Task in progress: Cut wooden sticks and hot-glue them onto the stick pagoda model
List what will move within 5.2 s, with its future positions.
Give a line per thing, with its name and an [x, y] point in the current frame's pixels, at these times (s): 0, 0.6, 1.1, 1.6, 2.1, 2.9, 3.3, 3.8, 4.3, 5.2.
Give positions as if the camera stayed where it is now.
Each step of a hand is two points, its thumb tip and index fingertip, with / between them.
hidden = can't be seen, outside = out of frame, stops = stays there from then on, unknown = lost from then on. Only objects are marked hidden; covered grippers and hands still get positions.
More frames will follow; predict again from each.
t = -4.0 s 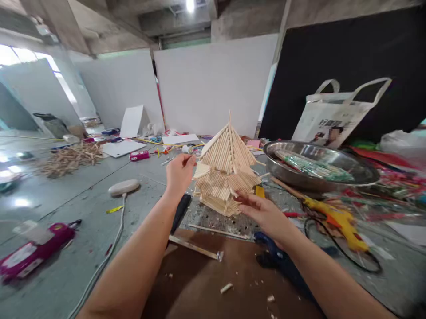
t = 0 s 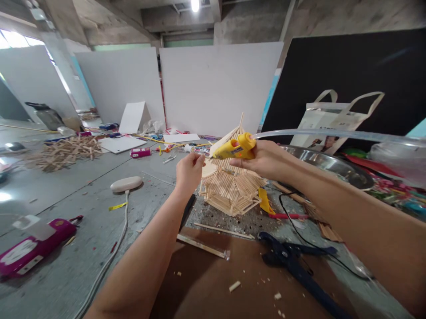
yellow hot glue gun: [236, 148] [234, 150] [236, 151] [235, 148] [270, 159] [312, 193] [328, 206] [313, 212] [316, 211] [322, 211]
left hand: [203, 155]/[204, 161] [203, 155]/[204, 161] [203, 156]/[204, 161] [202, 156]/[204, 161] [198, 150]/[200, 157] [261, 225]/[261, 222] [252, 240]/[252, 235] [250, 238]/[245, 238] [249, 240]/[246, 240] [248, 234]/[243, 237]
right hand: [230, 161]/[232, 156] [228, 163]/[230, 158] [230, 164]/[233, 158] [228, 161]/[231, 155] [261, 172]/[256, 157] unknown

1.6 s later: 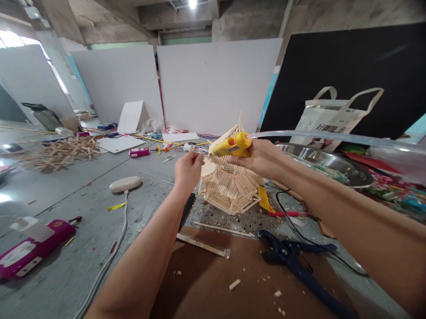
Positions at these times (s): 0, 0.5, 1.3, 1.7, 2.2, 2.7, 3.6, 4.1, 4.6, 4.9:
yellow hot glue gun: [234, 146] [269, 157] [308, 188] [325, 202] [309, 206] [312, 205] [318, 204] [310, 212] [302, 219] [303, 218]
short wooden stick piece: [204, 156] hidden hidden hidden hidden hidden hidden [242, 218] stops
left hand: [201, 154]/[204, 160] [197, 149]/[199, 156] [260, 224]/[261, 220] [252, 239]/[252, 233] [250, 237]/[245, 236] [249, 239]/[246, 238] [248, 232]/[243, 236] [243, 224]/[240, 229] [245, 214]/[237, 225] [242, 212]/[236, 225]
right hand: [227, 159]/[230, 154] [260, 170]/[256, 155] unknown

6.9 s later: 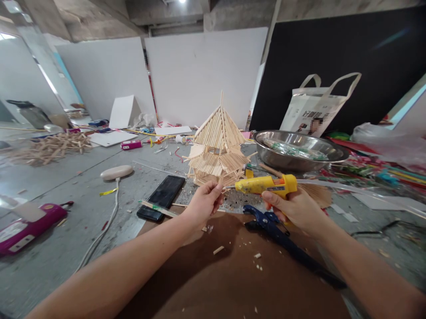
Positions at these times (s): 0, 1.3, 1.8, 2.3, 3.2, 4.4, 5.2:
yellow hot glue gun: [269, 185] [270, 186] [269, 186] [284, 177] [293, 173] stops
short wooden stick piece: [226, 189] [226, 188] [226, 188] [217, 139] [226, 148] stops
left hand: [223, 184]/[220, 194] [224, 183]/[219, 193] [223, 182]/[219, 192] [216, 142]/[217, 145] [226, 141]/[229, 147] stops
right hand: [262, 193]/[269, 207] [262, 193]/[270, 205] [262, 192]/[272, 208] [275, 182]/[282, 199] [284, 177]/[281, 192] stops

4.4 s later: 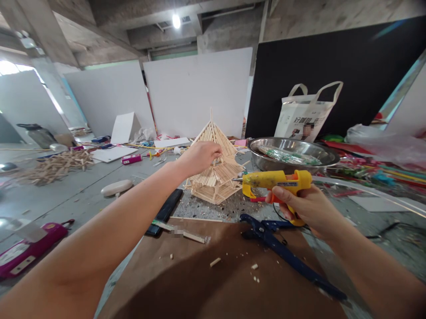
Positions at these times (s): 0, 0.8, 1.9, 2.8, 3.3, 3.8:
yellow hot glue gun: [279, 182] [279, 181] [286, 177] [282, 177] stops
left hand: [218, 153]/[219, 157] [219, 153]/[219, 157] [213, 202]/[215, 201] [222, 197]/[214, 188] [209, 191]/[201, 181] [209, 191]/[205, 190]
right hand: [271, 187]/[270, 200] [272, 187]/[271, 201] [279, 183]/[274, 192] [275, 184]/[272, 193] [277, 183]/[272, 192] [274, 185]/[269, 193]

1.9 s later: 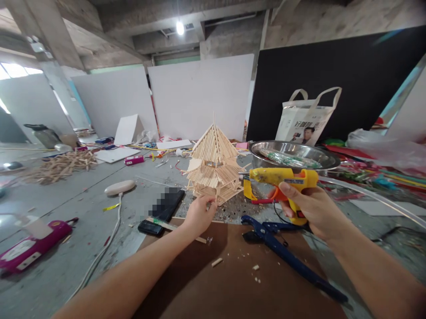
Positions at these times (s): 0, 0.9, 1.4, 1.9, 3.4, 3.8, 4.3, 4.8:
left hand: [215, 203]/[216, 202] [223, 198]/[216, 189] [210, 192]/[203, 183] [211, 193]/[207, 191] unknown

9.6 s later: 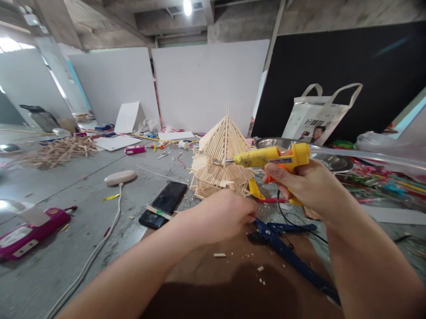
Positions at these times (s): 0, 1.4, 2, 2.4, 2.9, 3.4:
yellow hot glue gun: [274, 158] [264, 148] [265, 149] [265, 149] [279, 156] [285, 160]
short wooden stick piece: hidden [216, 162] [217, 162] [218, 162] [222, 162] [225, 163]
left hand: [247, 217]/[253, 224] [209, 158]/[213, 158] [212, 160]/[213, 162] [216, 156]/[216, 158] [221, 158]/[223, 159] [223, 158]/[226, 159]
right hand: [265, 166]/[270, 177] [255, 155]/[269, 170] [256, 155]/[263, 165] [256, 156]/[266, 169] [269, 161]/[277, 180] [274, 165]/[280, 184]

